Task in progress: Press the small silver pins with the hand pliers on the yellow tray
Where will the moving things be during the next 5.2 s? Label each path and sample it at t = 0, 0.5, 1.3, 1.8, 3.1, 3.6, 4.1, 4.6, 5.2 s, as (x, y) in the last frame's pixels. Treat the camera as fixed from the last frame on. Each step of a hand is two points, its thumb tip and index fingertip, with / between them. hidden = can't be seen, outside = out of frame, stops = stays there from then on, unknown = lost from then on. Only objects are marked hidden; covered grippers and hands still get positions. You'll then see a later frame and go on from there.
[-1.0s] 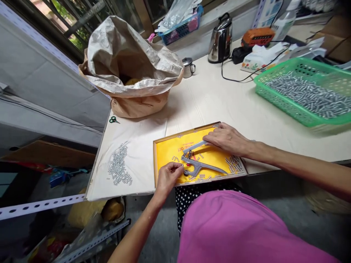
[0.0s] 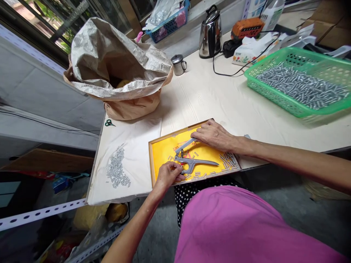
grey metal hand pliers: (192, 159) (192, 160) (192, 161) (186, 156) (186, 154) (203, 154) (194, 160) (190, 156) (189, 159)
small silver pin: hidden hidden hidden hidden hidden hidden hidden (152, 153) (184, 170)
left hand: (185, 166)/(182, 170) (185, 168)/(181, 170) (182, 167)/(180, 169) (183, 158)/(179, 144) (179, 133)/(183, 133) (121, 152)/(122, 153) (123, 151)/(124, 152) (152, 154)/(152, 151) (185, 168)/(183, 173)
right hand: (196, 138)/(196, 139) (199, 169)/(189, 141) (202, 162)/(194, 143) (191, 150)/(182, 143) (195, 153)/(190, 152) (220, 156)/(207, 154) (210, 159)/(200, 159) (202, 157)/(198, 159) (203, 161)/(197, 161)

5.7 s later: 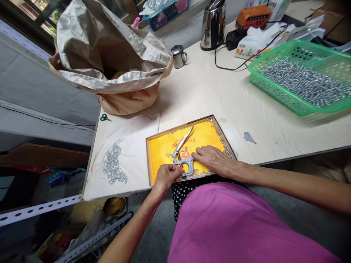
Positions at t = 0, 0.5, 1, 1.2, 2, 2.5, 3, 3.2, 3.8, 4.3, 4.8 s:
grey metal hand pliers: (188, 158) (189, 157) (191, 157) (191, 157) (191, 156) (191, 157) (183, 160) (186, 155) (207, 135) (213, 131) (210, 134)
left hand: (185, 169)/(181, 175) (184, 169)/(181, 178) (184, 169)/(181, 176) (184, 169)/(181, 177) (190, 160)/(189, 145) (192, 160)/(188, 147) (177, 143)/(179, 142) (164, 145)/(165, 143) (142, 163)/(143, 163) (133, 155)/(134, 156) (133, 155)/(133, 153)

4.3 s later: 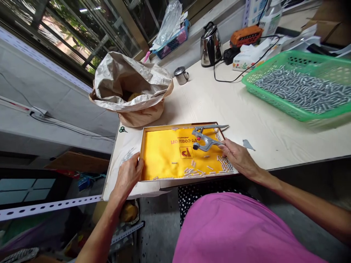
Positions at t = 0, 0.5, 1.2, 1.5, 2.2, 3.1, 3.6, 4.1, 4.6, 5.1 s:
grey metal hand pliers: (209, 140) (206, 142) (200, 143) (189, 161) (189, 164) (187, 165) (184, 162) stops
pile of small silver pins: (127, 158) (127, 158) (127, 158) (127, 158) (127, 158) (130, 169) stops
left hand: (141, 159)/(142, 161) (141, 160)/(142, 159) (152, 167)/(153, 166) (143, 167)/(145, 166) unknown
right hand: (220, 146)/(218, 148) (218, 148)/(218, 152) (214, 151)/(213, 155) (202, 159)/(203, 162) (196, 164)/(199, 166) (193, 165)/(198, 166) (190, 164)/(195, 163) (194, 160)/(193, 163) stops

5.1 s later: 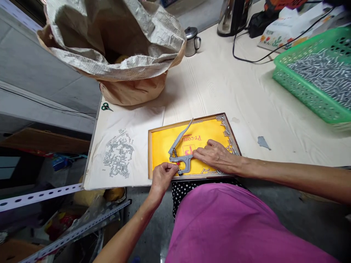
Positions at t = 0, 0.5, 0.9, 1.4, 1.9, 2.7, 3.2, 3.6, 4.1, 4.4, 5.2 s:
grey metal hand pliers: (186, 156) (186, 155) (187, 154) (187, 154) (193, 152) (185, 157) (188, 157) (185, 150) (187, 149) (188, 150) (190, 150)
small silver pin: hidden hidden hidden hidden hidden hidden hidden hidden (172, 158) (179, 159) (182, 162)
left hand: (180, 165)/(178, 169) (179, 166)/(178, 171) (180, 166)/(178, 172) (179, 164)/(177, 168) (193, 154)/(191, 139) (180, 141)/(183, 137) (129, 143)/(131, 145) (130, 142)/(132, 142) (174, 158)/(171, 158) (181, 158)/(178, 160) (186, 161)/(181, 165)
right hand: (202, 155)/(197, 157) (198, 155)/(197, 153) (193, 154)/(182, 135) (194, 155)/(184, 137) (196, 150)/(191, 140) (202, 153)/(200, 154) (206, 157)/(201, 161) (203, 152)/(200, 154) (205, 149)/(201, 151) (204, 150)/(201, 151) (200, 153)/(193, 129)

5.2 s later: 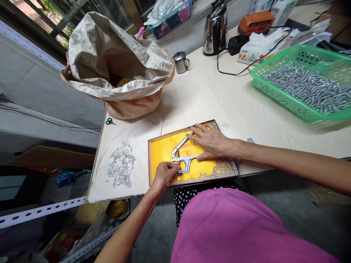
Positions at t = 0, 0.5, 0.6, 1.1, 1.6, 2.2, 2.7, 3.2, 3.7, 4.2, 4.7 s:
small silver pin: hidden hidden hidden hidden hidden hidden hidden hidden (170, 161) (180, 168) (182, 170)
left hand: (184, 167)/(179, 171) (184, 166)/(179, 170) (183, 166)/(179, 171) (194, 161)/(187, 142) (194, 157)/(191, 146) (180, 148)/(181, 143) (132, 150)/(134, 150) (131, 150)/(133, 150) (168, 160)/(168, 161) (181, 166)/(180, 171) (184, 169)/(180, 175)
right hand: (196, 158)/(188, 136) (196, 159)/(187, 140) (196, 158)/(187, 141) (193, 162)/(187, 143) (198, 154)/(194, 144) (196, 154)/(193, 153) (203, 157)/(200, 161) (204, 153)/(201, 155) (201, 154)/(198, 156) (201, 157)/(198, 159) (198, 163)/(193, 149)

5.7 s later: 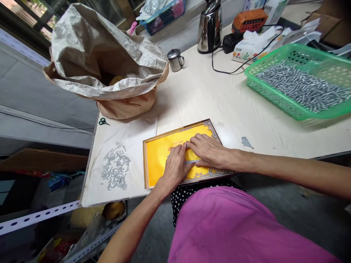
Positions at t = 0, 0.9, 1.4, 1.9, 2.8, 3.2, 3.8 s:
grey metal hand pliers: (190, 159) (179, 163) (184, 156) (181, 156) (180, 155) (182, 157) (183, 158)
small silver pin: hidden hidden hidden (146, 153) (175, 166) (176, 169) (176, 171)
left hand: (192, 161)/(188, 144) (171, 144)/(173, 142) (124, 151)/(125, 153) (146, 154)/(146, 153) (177, 165)/(174, 169) (178, 167)/(175, 174) (177, 167)/(175, 174)
right hand: (192, 161)/(189, 147) (192, 159)/(191, 162) (199, 158)/(197, 158) (196, 154)/(194, 157) (194, 152)/(193, 156) (194, 155)/(193, 155) (193, 162)/(183, 140)

